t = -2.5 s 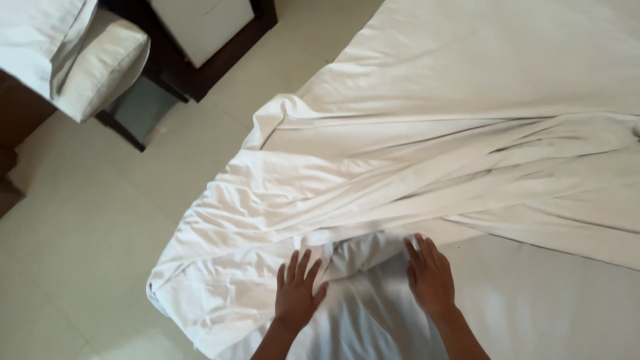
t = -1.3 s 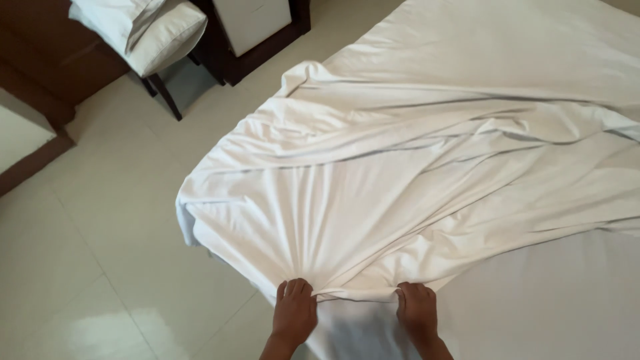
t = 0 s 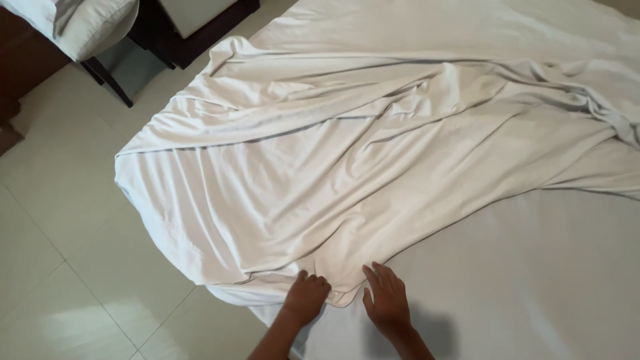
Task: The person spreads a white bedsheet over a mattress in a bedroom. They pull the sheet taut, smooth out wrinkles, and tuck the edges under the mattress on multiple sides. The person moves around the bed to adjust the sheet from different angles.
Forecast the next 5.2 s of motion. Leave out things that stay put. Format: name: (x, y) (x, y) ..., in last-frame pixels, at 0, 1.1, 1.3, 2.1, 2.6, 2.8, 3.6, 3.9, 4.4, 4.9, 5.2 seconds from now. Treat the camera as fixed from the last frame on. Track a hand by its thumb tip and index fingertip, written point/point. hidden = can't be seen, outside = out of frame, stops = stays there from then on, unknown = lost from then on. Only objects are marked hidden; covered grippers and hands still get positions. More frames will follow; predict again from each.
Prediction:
white bedsheet: (375, 140) (353, 111) (349, 108) (377, 97) (375, 107) (373, 117) (400, 153) (392, 140) (389, 135) (401, 130) (400, 134)
left hand: (318, 297)/(322, 292) (286, 186)/(283, 155) (299, 180)/(294, 150) (340, 174)/(343, 160) (332, 198)/(339, 186) (340, 220)/(347, 206) (391, 297)/(400, 283) (346, 190)/(342, 176) (375, 232)/(379, 219) (366, 255)/(375, 247) (365, 246)/(377, 239)
right hand: (368, 292)/(366, 267) (335, 211)/(333, 187) (339, 198)/(337, 173) (381, 182)/(386, 153) (383, 200)/(385, 189) (394, 222)/(397, 214) (444, 312)/(443, 288) (453, 259)/(462, 236) (424, 251)/(429, 228) (406, 254)/(409, 231) (424, 235)/(418, 234)

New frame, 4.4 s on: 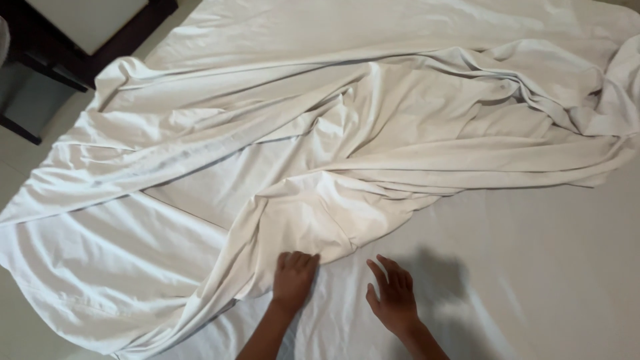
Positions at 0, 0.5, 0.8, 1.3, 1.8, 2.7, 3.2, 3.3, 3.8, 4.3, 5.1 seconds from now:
white bedsheet: (315, 155) (318, 157) (315, 168) (313, 159) (305, 169) (307, 207) (351, 314) (354, 339) outside (354, 301) outside
left hand: (314, 272)/(317, 255) (299, 313)/(307, 303) (289, 313)/(301, 303) outside (307, 305)/(306, 274) outside outside outside outside outside outside
right hand: (370, 286)/(371, 260) (348, 297)/(346, 272) (360, 281)/(353, 281) outside/(392, 349) (376, 348)/(371, 330) (399, 343)/(393, 325) outside outside outside outside outside

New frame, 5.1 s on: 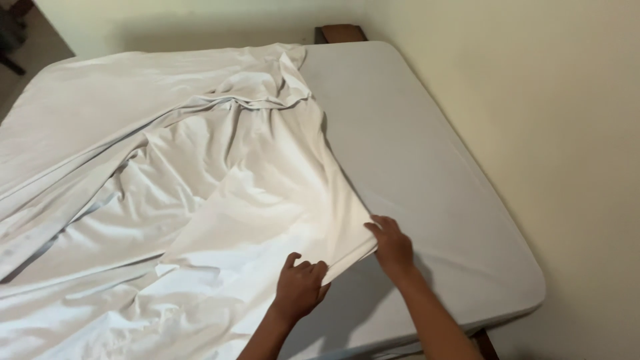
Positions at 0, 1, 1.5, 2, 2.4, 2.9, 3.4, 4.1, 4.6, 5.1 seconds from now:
white bedsheet: (180, 185) (255, 186) (220, 209) (214, 193) (232, 169) (229, 168) (242, 188) (342, 164) (292, 186) (300, 176)
left hand: (328, 284)/(322, 272) (417, 272)/(418, 258) (356, 287)/(360, 268) (371, 270)/(357, 233) (384, 232)/(389, 222) (357, 245)/(365, 227) (369, 255)/(371, 241) (534, 240)/(526, 214) (423, 251)/(420, 251) (428, 254)/(423, 256)
right hand: (381, 240)/(367, 225) (450, 254)/(434, 239) (384, 252)/(376, 229) (394, 236)/(379, 228) (407, 238)/(397, 219) (378, 239)/(372, 209) (411, 209)/(403, 203) (544, 219)/(536, 208) (430, 229)/(422, 221) (471, 216)/(464, 204)

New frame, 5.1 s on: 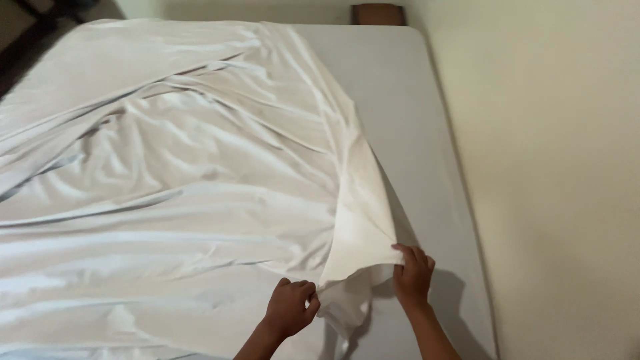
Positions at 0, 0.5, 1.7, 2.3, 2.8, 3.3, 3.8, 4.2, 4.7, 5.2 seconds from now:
white bedsheet: (180, 175) (214, 182) (149, 206) (133, 202) (120, 196) (131, 210) (137, 200) (131, 203) (123, 207) (113, 206)
left hand: (315, 298)/(311, 298) (390, 309)/(400, 297) (304, 312)/(311, 299) (247, 294)/(249, 282) (279, 317)/(271, 285) (273, 321)/(270, 288) (269, 308)/(272, 289) (264, 303)/(270, 286) (290, 300)/(277, 280) (262, 283)/(263, 276)
right hand: (402, 263)/(395, 246) (428, 327)/(420, 311) (346, 291)/(336, 282) (399, 241)/(389, 239) (329, 290)/(323, 280) (324, 281)/(327, 261) (325, 262)/(331, 248) (315, 265)/(319, 254) (280, 342)/(282, 337) (288, 304)/(291, 293)

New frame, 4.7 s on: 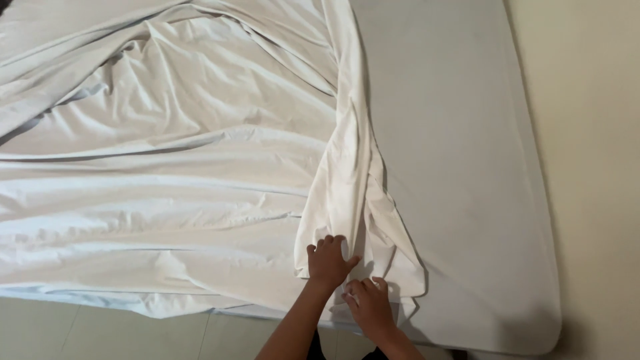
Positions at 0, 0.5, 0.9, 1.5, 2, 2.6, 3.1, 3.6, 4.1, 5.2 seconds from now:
white bedsheet: (180, 145) (171, 143) (124, 132) (145, 125) (297, 126) (350, 160) (275, 167) (268, 171) (331, 181) (410, 197)
left hand: (357, 255)/(341, 235) (334, 237)/(332, 230) (280, 250)/(280, 235) (320, 256)/(323, 244) (449, 275)/(456, 264) (490, 314)/(493, 301) (368, 296)/(353, 270) (354, 311)/(348, 282) (415, 315)/(424, 288) (486, 336)/(494, 325)
right hand: (346, 296)/(348, 291) (363, 260)/(364, 248) (299, 221)/(303, 212) (325, 220)/(328, 220) (488, 234)/(485, 230) (516, 275)/(526, 255) (398, 276)/(400, 250) (371, 302)/(375, 279) (450, 313)/(455, 290) (515, 340)/(514, 323)

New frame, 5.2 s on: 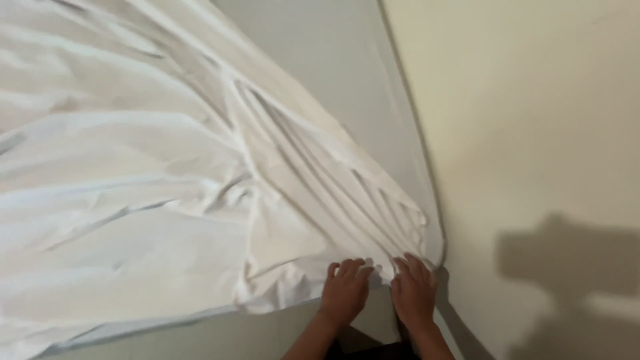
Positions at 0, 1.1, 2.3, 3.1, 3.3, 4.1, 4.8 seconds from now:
white bedsheet: (165, 160) outside outside outside outside outside outside
left hand: (364, 283)/(371, 270) (133, 293)/(113, 265) (127, 292)/(118, 267) (113, 325)/(116, 317) (110, 345)/(113, 340) (205, 325)/(202, 305) (186, 354)/(184, 340)
right hand: (399, 276)/(396, 260) (193, 282)/(196, 253) (198, 276)/(202, 251) (176, 319)/(178, 315) (186, 335)/(181, 334) (268, 319)/(260, 304) (278, 354)/(289, 329)

